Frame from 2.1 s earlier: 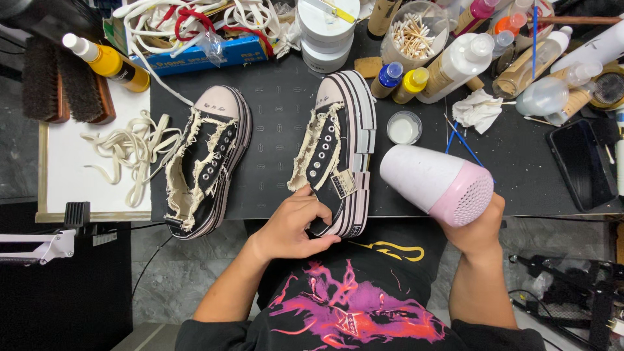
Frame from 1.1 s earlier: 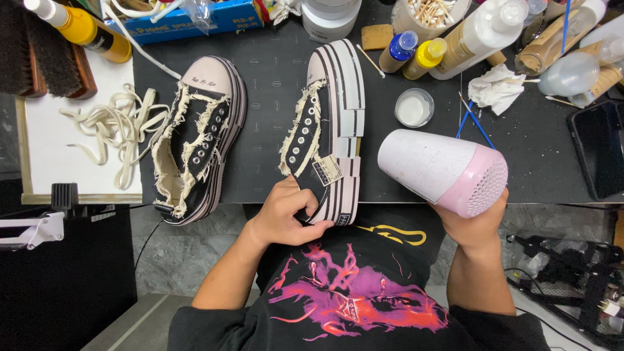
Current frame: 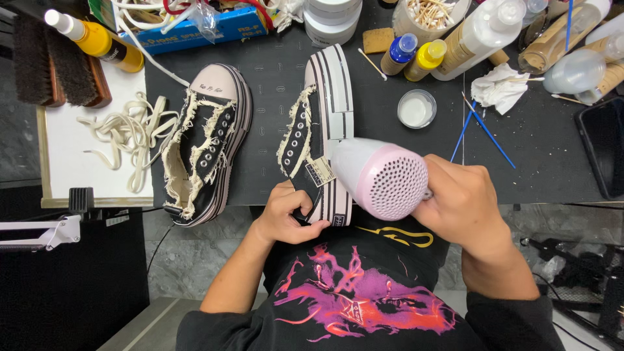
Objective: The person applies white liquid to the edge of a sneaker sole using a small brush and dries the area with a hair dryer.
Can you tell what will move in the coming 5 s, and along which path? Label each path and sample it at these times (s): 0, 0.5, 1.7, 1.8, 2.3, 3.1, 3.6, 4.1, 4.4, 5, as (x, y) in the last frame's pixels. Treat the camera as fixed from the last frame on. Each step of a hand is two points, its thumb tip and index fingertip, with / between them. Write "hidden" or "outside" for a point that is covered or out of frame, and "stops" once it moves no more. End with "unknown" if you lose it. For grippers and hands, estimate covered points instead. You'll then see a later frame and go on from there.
black platform sneaker with striped sole: (321, 135) (314, 136) (336, 142) (342, 145) (359, 172) (351, 166) (317, 159) (314, 165) (314, 166) (320, 159)
pink and white hair dryer: (382, 177) (361, 159) (466, 167) (477, 173) (527, 185) (526, 153) (426, 177) (429, 199) (411, 202) (419, 184)
left hand: (324, 222)/(297, 215) (325, 220)/(299, 214) (351, 218)/(332, 220) (357, 224)/(341, 230) (373, 246)/(367, 258) (369, 239)/(358, 251) (317, 225)/(298, 210) (304, 225)/(283, 199) (309, 223)/(288, 199) (313, 219)/(283, 193)
right hand: (409, 185)/(417, 171) (392, 174)/(400, 146) (454, 176)/(471, 152) (461, 178)/(479, 153) (495, 183)/(520, 148) (510, 189)/(548, 143) (424, 196)/(430, 177) (417, 216)/(421, 190) (417, 205)/(423, 185) (414, 202)/(421, 178)

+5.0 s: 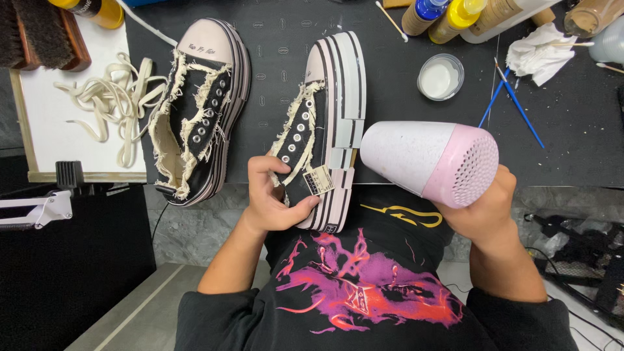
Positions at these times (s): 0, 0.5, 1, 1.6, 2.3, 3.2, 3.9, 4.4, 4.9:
black platform sneaker with striped sole: (324, 131) (336, 130) (338, 131) (336, 135) stops
pink and white hair dryer: (434, 162) (444, 177) (448, 174) (438, 176) (431, 188) (436, 178) (445, 167) (429, 169) (425, 176)
left hand: (315, 196)/(283, 168) (296, 167)/(284, 138) (294, 160)/(291, 138) (308, 169)/(297, 127) (309, 170)/(298, 123) (312, 169)/(304, 122) (311, 170)/(302, 120) (312, 170)/(300, 119) (309, 171)/(298, 117)
right hand: (426, 181)/(437, 156) (428, 194)/(445, 168) (423, 197)/(446, 170) (421, 189)/(436, 163) (428, 195)/(435, 177) (427, 191)/(441, 169) (443, 180)/(462, 163) (440, 174)/(458, 158) (436, 170)/(456, 155)

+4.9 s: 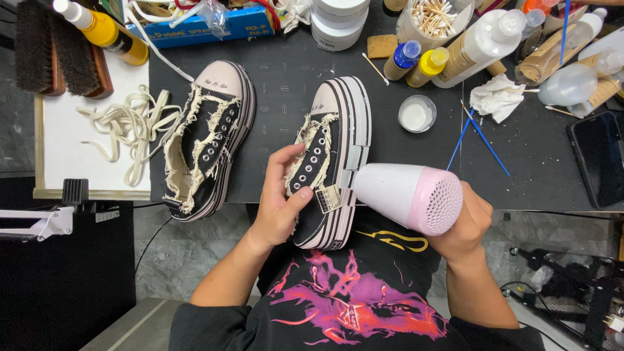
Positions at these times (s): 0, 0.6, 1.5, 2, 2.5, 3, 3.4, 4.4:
black platform sneaker with striped sole: (331, 163) (333, 162) (334, 161) (332, 161) (333, 165) (336, 165) (333, 162) (317, 170)
pink and white hair dryer: (411, 198) (435, 164) (422, 177) (431, 190) (425, 199) (492, 178) (595, 157) (539, 152)
left hand: (309, 189)/(300, 144) (311, 193)/(303, 146) (298, 193)/(303, 148) (317, 193)/(303, 149) (317, 194)/(305, 149) (315, 190)/(303, 146) (303, 172)/(302, 143) (284, 160)/(303, 144)
right hand: (421, 192)/(436, 178) (430, 175)/(450, 157) (418, 184)/(440, 167) (423, 192)/(437, 178) (420, 198)/(433, 183) (462, 182)/(486, 167) (550, 192)/(591, 180) (498, 167)/(499, 155)

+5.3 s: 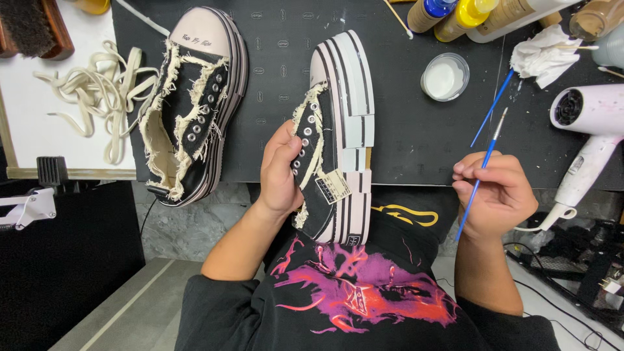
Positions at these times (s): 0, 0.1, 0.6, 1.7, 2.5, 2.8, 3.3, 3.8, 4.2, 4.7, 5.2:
black platform sneaker with striped sole: (333, 139) (334, 141) (336, 138) (334, 123) stops
thin blue paintbrush: (482, 175) (490, 175) (482, 181) (407, 196) (408, 193) stops
left hand: (296, 138)/(318, 124) (297, 138)/(317, 127) (299, 138)/(317, 125) (335, 181)/(336, 162) (339, 183)/(336, 165) (340, 183)/(337, 167) (332, 179)/(332, 175) (338, 168)/(314, 118) (342, 163)/(306, 118) (334, 156)/(342, 143) (357, 190)/(309, 125)
right hand: (457, 180)/(476, 173) (476, 186)/(487, 177) (475, 181)/(472, 166) (367, 212)/(386, 191) (369, 214)/(388, 192) (370, 213)/(390, 191) (370, 216)/(390, 192) (371, 212)/(390, 189) stops

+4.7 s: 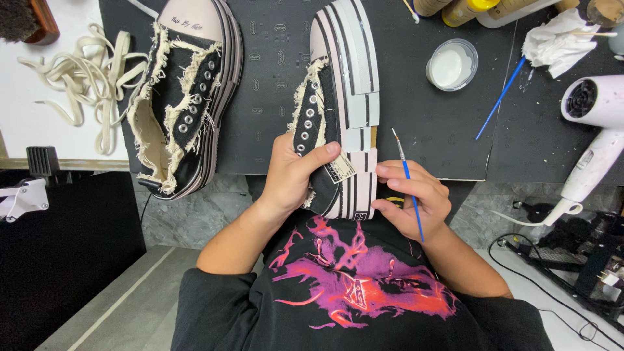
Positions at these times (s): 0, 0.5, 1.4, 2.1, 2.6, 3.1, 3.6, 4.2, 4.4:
thin blue paintbrush: (410, 185) (410, 184) (420, 182) (576, 115) (557, 97) (523, 85) (519, 82) (522, 83) (531, 83)
left hand: (335, 147)/(343, 133) (358, 182)/(309, 114) (329, 154)/(308, 119) (326, 158)/(327, 118) (326, 159)/(326, 124) (326, 161)/(327, 127) (326, 163)/(325, 125) (331, 165)/(332, 133) (329, 163)/(332, 134)
right hand: (371, 203)/(392, 180) (371, 203)/(392, 180) (382, 201)/(402, 179) (566, 100)/(537, 97) (537, 82)/(521, 77) (494, 65)/(491, 67) (488, 63)/(485, 66) (492, 64)/(486, 73) (506, 64)/(498, 71)

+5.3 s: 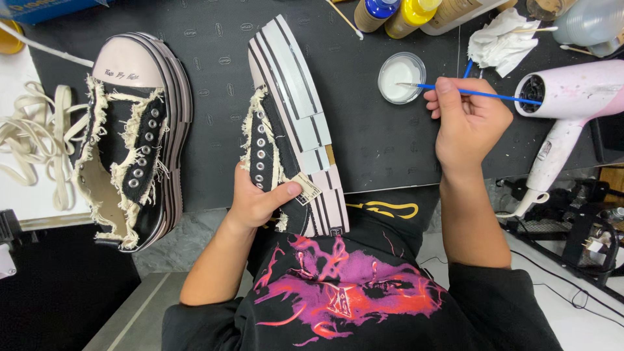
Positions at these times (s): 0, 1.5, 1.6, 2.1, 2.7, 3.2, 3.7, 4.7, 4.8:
thin blue paintbrush: (470, 93) (460, 95) (452, 99) (500, 80) (421, 162) (412, 165) (411, 164) (415, 159) (414, 157)
right hand: (443, 81)/(443, 82) (430, 78)/(428, 88) (425, 83)/(421, 94) (487, 64)/(472, 69) (428, 158)/(408, 167) (414, 162)/(396, 170) (410, 162)/(393, 171) (414, 157)/(398, 166) (414, 155)/(397, 164)

